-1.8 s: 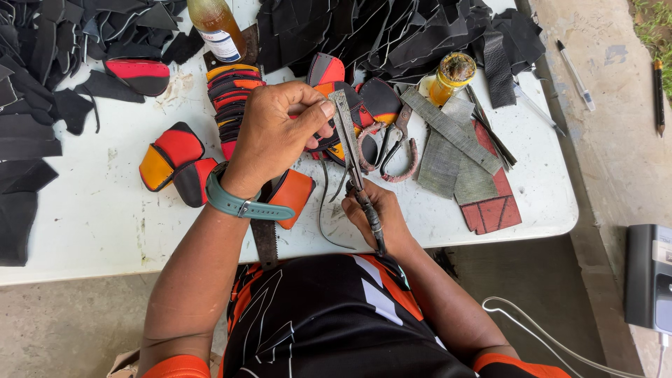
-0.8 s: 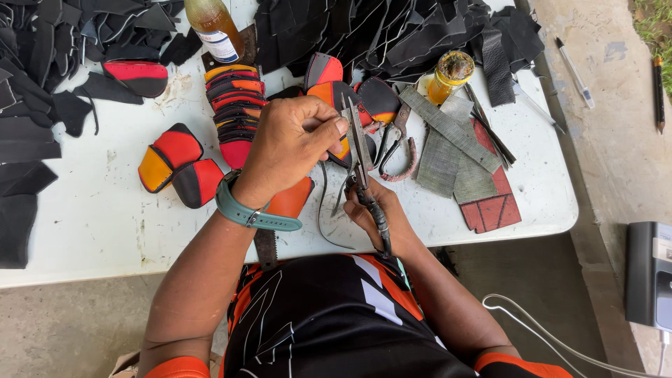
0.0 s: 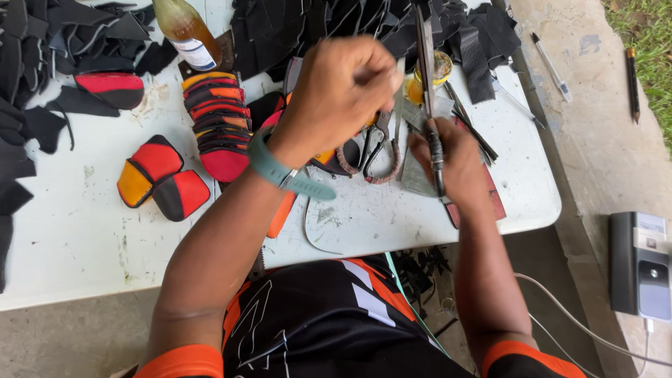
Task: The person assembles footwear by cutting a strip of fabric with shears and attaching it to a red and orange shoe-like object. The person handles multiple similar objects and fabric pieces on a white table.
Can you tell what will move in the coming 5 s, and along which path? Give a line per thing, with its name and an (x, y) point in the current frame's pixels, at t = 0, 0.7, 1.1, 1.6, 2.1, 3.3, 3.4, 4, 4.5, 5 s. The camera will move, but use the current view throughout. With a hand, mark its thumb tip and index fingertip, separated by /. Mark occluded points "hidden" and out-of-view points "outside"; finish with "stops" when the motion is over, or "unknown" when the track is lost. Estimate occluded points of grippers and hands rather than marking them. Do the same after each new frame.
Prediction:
large shears with black wrapped handles: (430, 113) (416, 141) stops
thin dark fabric strip: (398, 92) (336, 207) (332, 209) (358, 165) (309, 161) (325, 156) (322, 156) (316, 159) (315, 157) (312, 170)
orange, red and black shoe-like piece: (281, 215) (281, 215) (281, 215) (246, 183) (265, 149) (280, 146) (282, 143) (285, 152) (282, 154) (291, 145)
left hand: (399, 71)/(388, 83) (350, 165)/(347, 162) (252, 230)/(245, 172) (271, 196)/(270, 177) (287, 155)/(295, 140) (297, 165)/(290, 149) (297, 167)/(289, 151) (295, 168)/(279, 154) (301, 166)/(287, 149) (276, 180)/(259, 165)
right hand: (416, 142)/(427, 150) (427, 156)/(431, 144) (368, 227)/(373, 221) (375, 178)/(368, 161) (318, 163)/(315, 155) (342, 163)/(352, 155) (342, 155)/(349, 149) (328, 155)/(333, 154) (317, 155)/(325, 156) (343, 164)/(351, 155)

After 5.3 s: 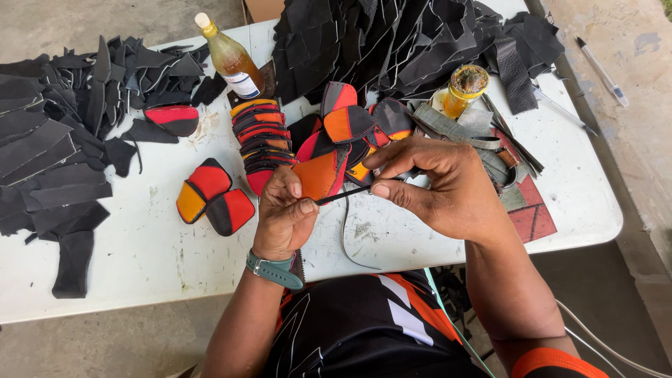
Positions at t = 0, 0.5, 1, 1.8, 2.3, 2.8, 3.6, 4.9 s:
thin dark fabric strip: (344, 194) (335, 189) (334, 191) (336, 182) (335, 182) (337, 180) (341, 201) (348, 194)
orange, red and black shoe-like piece: (321, 175) (322, 181) (319, 185) (315, 186) (318, 186) (316, 187) (315, 196) (340, 190)
left hand: (308, 203)/(292, 191) (306, 218)/(293, 193) (318, 207)/(301, 182) (327, 196)/(312, 175) (327, 202)/(310, 178) (330, 197)/(312, 178) (324, 206)/(305, 188) (337, 214)/(334, 166)
right hand: (376, 190)/(382, 182) (351, 183)/(356, 175) (345, 182)/(348, 174) (337, 191)/(343, 183) (341, 182)/(345, 176) (335, 188)/(340, 180) (357, 205)/(366, 195) (343, 203)/(352, 196)

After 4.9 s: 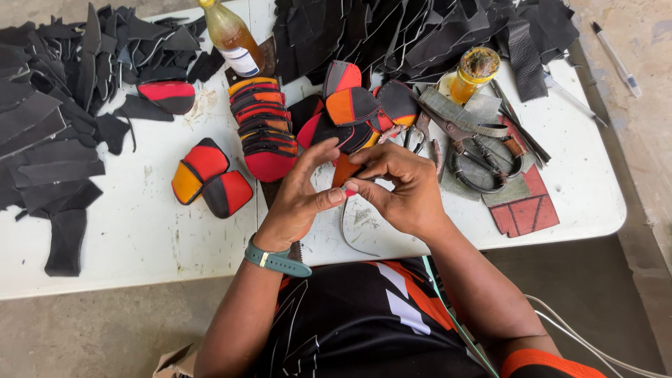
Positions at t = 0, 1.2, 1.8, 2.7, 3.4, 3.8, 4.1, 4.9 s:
large shears with black wrapped handles: (464, 142) (464, 142) (464, 142) (470, 159) (477, 117) (463, 137) (473, 138) (448, 120)
thin dark fabric strip: (354, 176) (346, 188) (350, 175) (350, 174) (400, 167) (431, 163) (463, 158) (392, 175)
orange, red and black shoe-like piece: (346, 172) (340, 185) (336, 189) (346, 177) (390, 193) (409, 167) (440, 161) (376, 172)
long grey fabric band: (462, 118) (462, 118) (462, 118) (452, 137) (436, 166) (479, 105) (476, 87) (466, 31)
grey rectangular fabric sheet: (457, 176) (457, 176) (457, 176) (472, 189) (460, 217) stops
grey rectangular fabric sheet: (506, 191) (506, 191) (506, 191) (504, 204) (536, 203) stops
left hand: (343, 196)/(340, 147) (331, 214)/(337, 149) (331, 221)/(343, 157) (354, 207)/(342, 155) (400, 229)/(403, 154) (409, 205)/(416, 142) (437, 197)/(458, 143) (389, 208)/(391, 153)
right hand: (349, 185)/(358, 178) (359, 176)/(362, 173) (345, 201)/(335, 149) (484, 177)/(485, 158) (472, 152)/(504, 127) (462, 164)/(487, 127) (460, 170)/(482, 132) (401, 160)/(425, 133)

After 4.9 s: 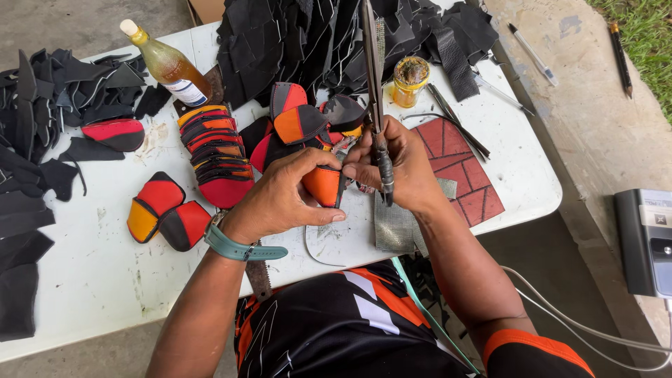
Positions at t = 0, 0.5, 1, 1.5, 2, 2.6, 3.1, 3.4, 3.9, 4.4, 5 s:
large shears with black wrapped handles: (379, 131) (395, 178) (390, 179) (394, 163) (394, 141) (385, 147) stops
thin dark fabric strip: (341, 187) (313, 178) (318, 180) (310, 184) hidden hidden hidden hidden hidden hidden hidden
orange, red and black shoe-like piece: (326, 186) (305, 174) (311, 175) (303, 180) (285, 186) (299, 169) (298, 179) (305, 186) (318, 185) (310, 183) (309, 184)
long grey fabric band: (379, 53) (449, 129) stops
left hand: (342, 219)/(336, 167) (311, 213)/(312, 164) (316, 212)/(325, 162) (310, 211)/(304, 178) (273, 199)/(272, 193) (304, 186)/(284, 155) (310, 194)/(298, 163) (310, 196)/(294, 176) (305, 192)/(298, 180) (310, 202)/(296, 165) (316, 194)/(299, 159)
right hand: (348, 172)/(366, 144) (397, 193)/(418, 175) (394, 192)/(413, 177) (392, 196)/(408, 183) (411, 166)/(417, 149) (318, 188)/(307, 170) (312, 209)/(298, 169) (310, 218)/(295, 172) (328, 209)/(311, 173) (343, 195)/(310, 168) (330, 189)/(302, 165)

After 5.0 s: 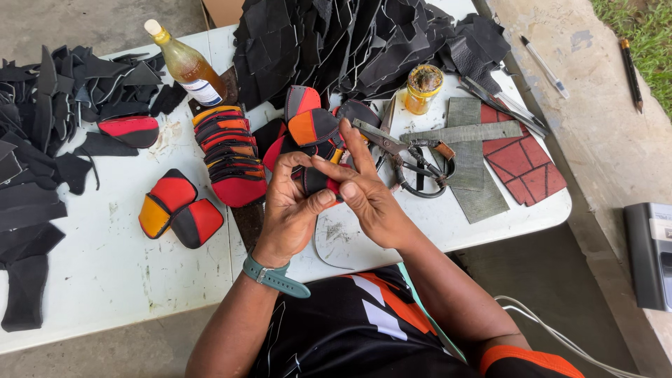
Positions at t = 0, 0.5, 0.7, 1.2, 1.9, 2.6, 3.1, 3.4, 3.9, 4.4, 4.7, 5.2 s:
orange, red and black shoe-like piece: (321, 184) (319, 178) (300, 161) (316, 196) (315, 207) (314, 200) (314, 199) (315, 201) (315, 194) (318, 182) (313, 184) (314, 178)
left hand: (328, 194)/(311, 159) (317, 190)/(310, 157) (314, 190)/(300, 160) (303, 237)/(306, 179) (319, 244)/(314, 165) (322, 227)/(317, 173) (325, 226)/(321, 174) (324, 236)/(316, 172) (324, 231)/(314, 165) (330, 210)/(321, 155) (325, 203)/(311, 160) (331, 197)/(318, 165)
right hand: (343, 189)/(315, 165) (335, 170)/(319, 155) (329, 181)/(321, 155) (334, 185)/(325, 152) (341, 175)/(317, 170) (334, 180)/(313, 157) (335, 189)/(314, 160) (338, 189)/(314, 161) (340, 185)/(316, 149) (344, 188)/(321, 146) (339, 189)/(315, 153) (335, 174)/(319, 153)

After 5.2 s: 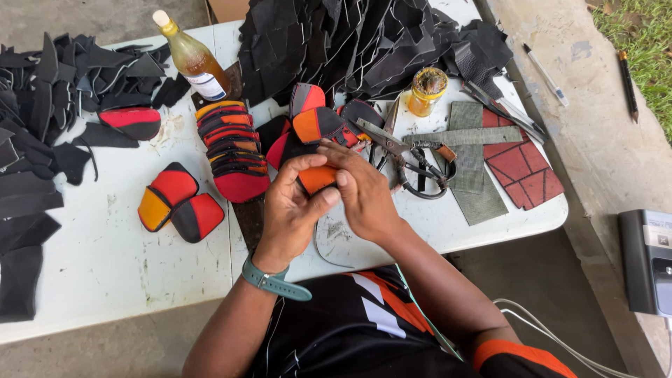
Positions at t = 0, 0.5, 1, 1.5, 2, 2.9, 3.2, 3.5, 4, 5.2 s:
orange, red and black shoe-like piece: (318, 178) (338, 176) (340, 180) (320, 203) (314, 201) (318, 185) (316, 229) (313, 220) (325, 218) (197, 139)
left hand: (334, 198)/(322, 166) (319, 190)/(316, 158) (317, 193)/(313, 167) (313, 217)/(304, 205) (304, 214)/(310, 191) (323, 217)/(307, 186) (314, 248)/(312, 194) (314, 234)/(306, 189) (335, 228)/(315, 198) (147, 122)/(151, 107)
right hand: (339, 175)/(324, 154) (336, 198)/(335, 155) (337, 196)/(336, 155) (348, 242)/(337, 154) (337, 241)/(325, 169) (334, 182)/(336, 149) (319, 241)/(297, 229) (316, 221)/(311, 214) (330, 216)/(331, 214) (267, 231)/(253, 200)

